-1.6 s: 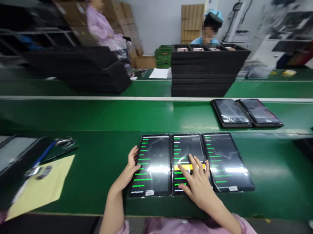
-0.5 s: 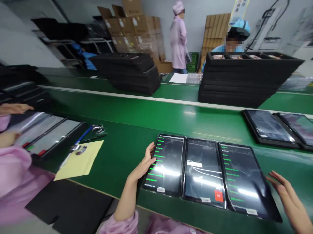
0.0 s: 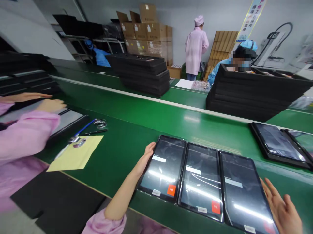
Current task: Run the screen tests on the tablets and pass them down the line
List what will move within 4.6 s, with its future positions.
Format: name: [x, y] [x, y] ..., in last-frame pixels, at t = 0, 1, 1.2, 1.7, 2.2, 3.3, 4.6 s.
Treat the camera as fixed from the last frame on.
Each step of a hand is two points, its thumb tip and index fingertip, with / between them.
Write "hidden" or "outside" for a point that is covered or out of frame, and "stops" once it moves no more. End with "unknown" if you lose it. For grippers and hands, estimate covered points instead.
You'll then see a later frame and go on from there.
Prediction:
left hand: [153, 149]/[153, 141] [155, 122]/[161, 123] [155, 122]/[162, 127] [167, 138]/[169, 131] [185, 155]/[192, 144] [177, 146]/[178, 148] [193, 139]/[184, 144]
right hand: [282, 190]/[262, 176] [197, 180]/[196, 170] [219, 180]/[219, 172] [238, 191]/[236, 180] [212, 162]/[211, 152] [237, 168]/[234, 161] [218, 154]/[213, 147]

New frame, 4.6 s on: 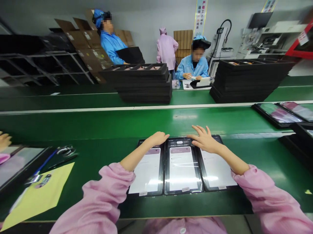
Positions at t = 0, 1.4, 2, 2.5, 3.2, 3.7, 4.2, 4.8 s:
right hand: [191, 140]/[188, 136] [208, 130]/[210, 136] [209, 119]/[208, 133] [209, 140]/[211, 136] [215, 130]/[213, 136] [189, 170]/[188, 154] [202, 172]/[200, 156] [200, 166]/[200, 155]

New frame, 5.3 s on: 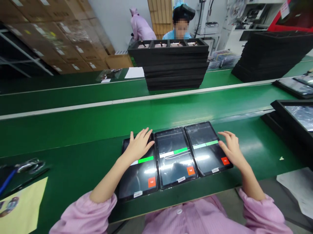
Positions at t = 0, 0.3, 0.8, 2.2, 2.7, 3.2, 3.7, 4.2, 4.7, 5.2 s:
left hand: [151, 141]/[152, 132] [151, 139]/[152, 134] [152, 143]/[150, 134] [182, 142]/[185, 138] [183, 142]/[185, 135] [154, 148]/[157, 134] [123, 202]/[106, 182] [112, 193]/[116, 186] [116, 187]/[119, 186] [102, 196]/[103, 193]
right hand: [217, 139]/[215, 134] [215, 131]/[213, 130] [215, 133]/[214, 132] [215, 132]/[213, 128] [215, 132]/[213, 128] [215, 132]/[213, 129] [215, 133]/[214, 129] [220, 154]/[219, 150] [185, 176]/[176, 175] [168, 197]/[165, 181]

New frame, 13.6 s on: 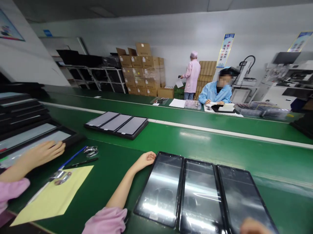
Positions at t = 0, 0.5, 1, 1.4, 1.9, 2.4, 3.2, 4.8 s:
set of three black tablets: [202, 198] [201, 198] [198, 179] [201, 149] [217, 143] [267, 153] stops
set of three black tablets: [116, 124] [116, 124] [116, 124] [116, 124] [116, 124] [116, 124] [141, 127] [166, 176]
left hand: [154, 162]/[155, 158] [155, 162]/[155, 158] [156, 154]/[156, 155] [153, 150]/[155, 152] [158, 153]/[157, 154] [146, 147]/[149, 144] [152, 138]/[155, 142] [90, 138]/[104, 147]

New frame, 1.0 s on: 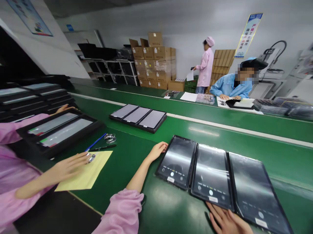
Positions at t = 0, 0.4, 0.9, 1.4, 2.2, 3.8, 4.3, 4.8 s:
set of three black tablets: [212, 175] [217, 145] [237, 140] [311, 158] stops
set of three black tablets: [137, 116] [137, 116] [137, 116] [137, 116] [156, 118] [179, 167] [201, 186] [199, 184]
left hand: [168, 145]/[168, 146] [166, 142]/[166, 144] [170, 145]/[168, 146] [158, 138]/[160, 135] [164, 130]/[166, 134] [111, 125]/[123, 134] [154, 183]/[156, 176] [189, 196]/[185, 181]
right hand: [226, 206]/[214, 201] [219, 168]/[214, 163] [227, 156]/[226, 154] [216, 177]/[209, 162] [219, 172]/[208, 164] [237, 212]/[219, 205] [279, 214]/[270, 200] [257, 223]/[246, 202]

